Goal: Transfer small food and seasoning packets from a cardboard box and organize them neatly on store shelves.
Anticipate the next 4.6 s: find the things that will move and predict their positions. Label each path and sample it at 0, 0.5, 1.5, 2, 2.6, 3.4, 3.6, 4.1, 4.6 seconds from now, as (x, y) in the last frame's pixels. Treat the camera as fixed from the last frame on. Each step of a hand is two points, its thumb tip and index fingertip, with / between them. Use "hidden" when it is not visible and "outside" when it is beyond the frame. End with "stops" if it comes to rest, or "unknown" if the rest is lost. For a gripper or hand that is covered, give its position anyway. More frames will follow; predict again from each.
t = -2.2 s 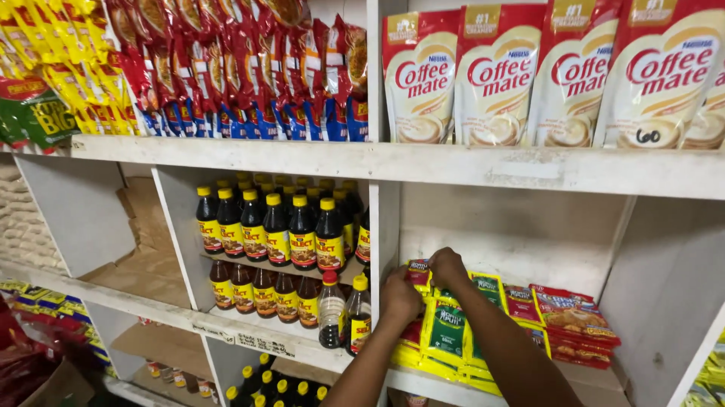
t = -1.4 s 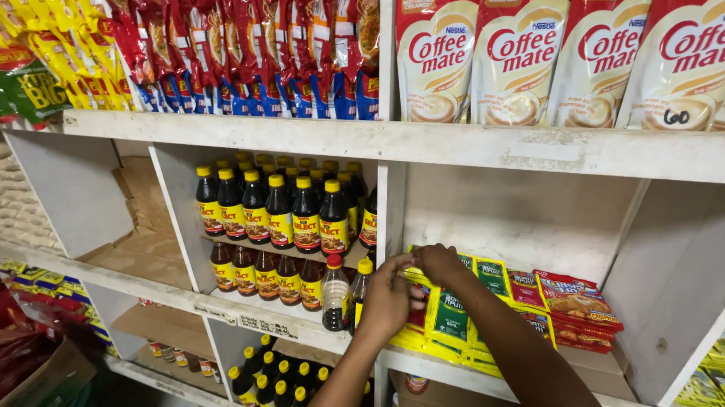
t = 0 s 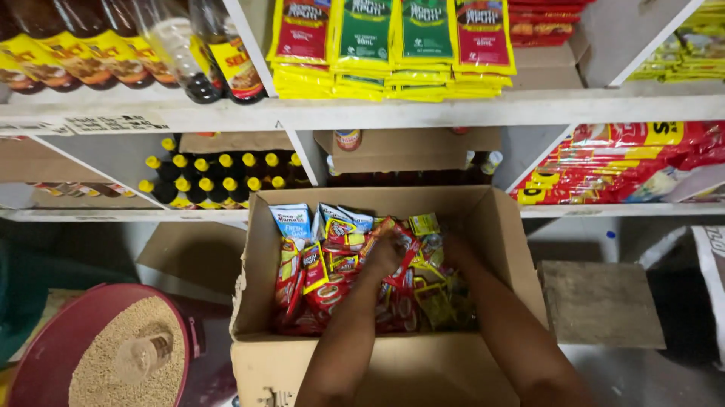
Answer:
red and yellow Datu Puti sachet: hidden hidden (419, 251) (412, 247) (397, 238) (323, 125) (290, 64) (271, 8) (269, 15)
left hand: (404, 246)/(403, 239) (420, 268)/(420, 256) (417, 250)/(418, 249) (410, 257)/(393, 234) (389, 262)/(390, 260) (302, 153)/(307, 152) (267, 102)/(274, 93) (238, 29)/(239, 33) (240, 38)/(235, 33)
right hand: (438, 262)/(439, 254) (437, 257)/(441, 248) (422, 233)/(421, 231) (421, 234)/(421, 235) (409, 220)/(407, 216) (344, 89)/(335, 83) (314, 27)/(311, 23) outside outside

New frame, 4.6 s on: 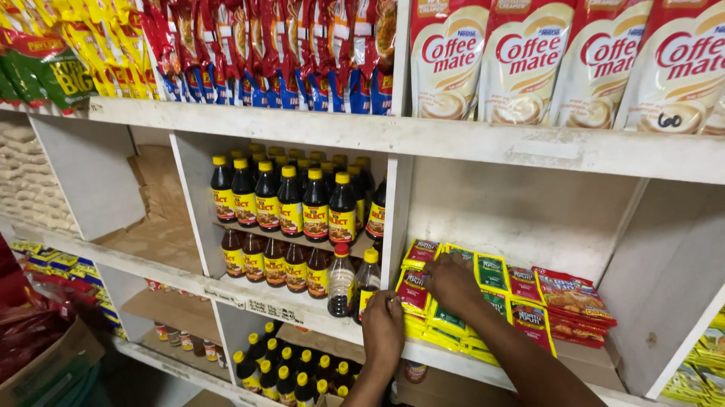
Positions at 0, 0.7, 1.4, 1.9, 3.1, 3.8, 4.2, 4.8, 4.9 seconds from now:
red and yellow Datu Puti sachet: (412, 291) (412, 292) (427, 295) stops
left hand: (396, 299)/(393, 295) (391, 310)/(388, 307) outside outside outside outside outside outside outside
right hand: (428, 281)/(429, 274) (411, 296)/(418, 282) outside outside outside outside outside outside outside

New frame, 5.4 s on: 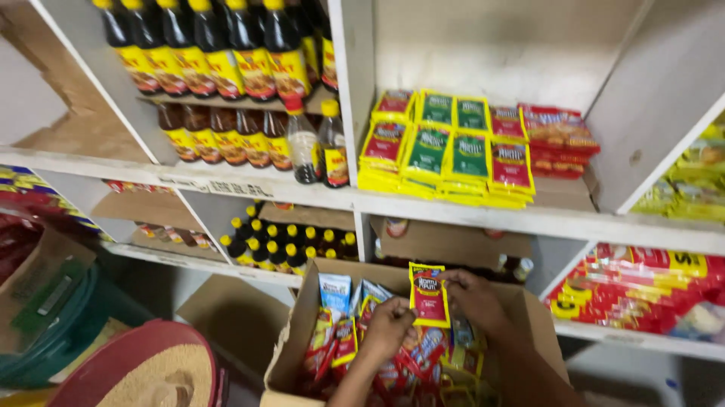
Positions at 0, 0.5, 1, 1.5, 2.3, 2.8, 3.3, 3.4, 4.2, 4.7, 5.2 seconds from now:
red and yellow Datu Puti sachet: (428, 295) (408, 234) (382, 152) (378, 148) (377, 149) (382, 151) stops
left hand: (415, 314)/(416, 313) (384, 249)/(389, 248) (355, 162)/(353, 155) (348, 160)/(346, 159) (347, 165)/(346, 165) (417, 267)/(417, 264) (445, 359)/(449, 353) (445, 360)/(447, 356) (454, 383)/(454, 361) (443, 369)/(447, 351) (452, 362)/(441, 341)
right hand: (447, 284)/(440, 282) (426, 218)/(420, 217) (397, 133)/(397, 134) (389, 130)/(390, 131) (368, 149)/(370, 130) (427, 287)/(425, 290) (471, 362)/(469, 353) (472, 370)/(472, 365) (466, 370)/(468, 370) (455, 331)/(451, 341) (450, 345)/(449, 346)

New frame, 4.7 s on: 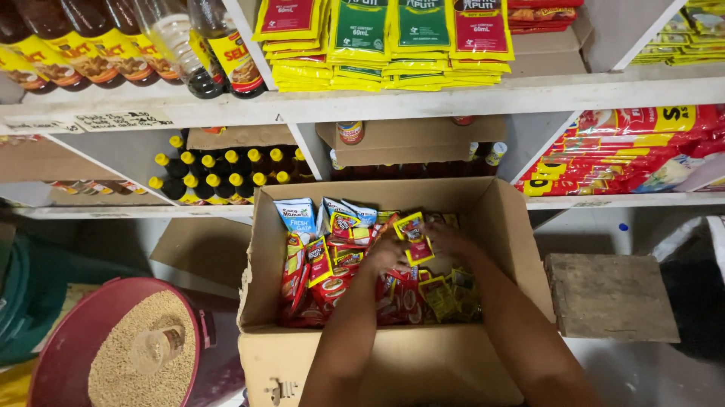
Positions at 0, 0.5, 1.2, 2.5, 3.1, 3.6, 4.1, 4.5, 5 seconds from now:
red and yellow Datu Puti sachet: (415, 239) (416, 248) (398, 227) outside outside outside outside stops
left hand: (411, 266)/(414, 247) (418, 261)/(407, 239) (387, 252)/(388, 252) outside outside outside (347, 149)/(354, 150) (383, 227)/(385, 215) (391, 243)/(390, 231)
right hand: (421, 225)/(418, 234) (416, 240)/(416, 239) (411, 205)/(407, 212) outside outside outside (353, 181)/(357, 189) (388, 234)/(390, 238) (394, 241)/(396, 248)

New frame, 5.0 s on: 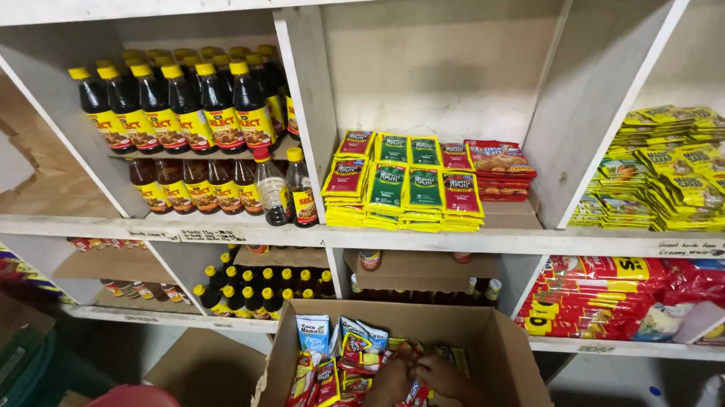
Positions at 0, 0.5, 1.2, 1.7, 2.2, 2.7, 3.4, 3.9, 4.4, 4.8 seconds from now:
red and yellow Datu Puti sachet: hidden hidden hidden hidden hidden outside (419, 400) (417, 379) (413, 369) (416, 369)
red Crispy Fry packet: (415, 390) (415, 390) (417, 389) (420, 382) (419, 386) (419, 382) (408, 368) hidden hidden hidden
left hand: (413, 370)/(412, 358) (412, 377)/(411, 363) (409, 378)/(406, 373) (411, 382)/(412, 363) (404, 373)/(397, 358) (409, 363)/(405, 359) (411, 388)/(410, 375) (410, 362)/(391, 360) (403, 350)/(400, 359) (404, 348)/(405, 359)
right hand: (415, 370)/(417, 378) (416, 374)/(418, 382) (430, 380)/(433, 381) (433, 394)/(438, 394) outside (434, 402)/(434, 402) (428, 382)/(426, 373) (411, 367)/(412, 358) (414, 352)/(418, 360) (422, 346)/(422, 361)

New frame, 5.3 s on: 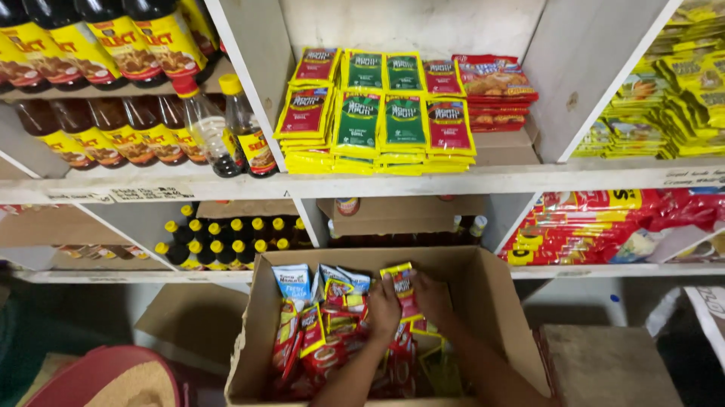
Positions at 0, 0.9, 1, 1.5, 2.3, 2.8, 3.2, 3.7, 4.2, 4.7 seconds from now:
red and yellow Datu Puti sachet: (402, 293) (452, 226) (458, 195) (439, 73) stops
left hand: (386, 273)/(392, 277) (435, 234)/(440, 226) (438, 202)/(441, 194) (417, 75)/(418, 71) (403, 48)/(400, 49) (396, 57)/(401, 53) (418, 59)/(421, 54) (407, 244)/(406, 249) (389, 286)/(387, 287) (382, 294)/(379, 294)
right hand: (415, 273)/(411, 277) (477, 207)/(470, 208) (486, 174)/(478, 181) (464, 58)/(458, 62) (452, 55)/(452, 61) (451, 54)/(461, 60) (479, 47)/(475, 50) (407, 257)/(402, 263) (410, 317)/(414, 321) (412, 322)/(418, 323)

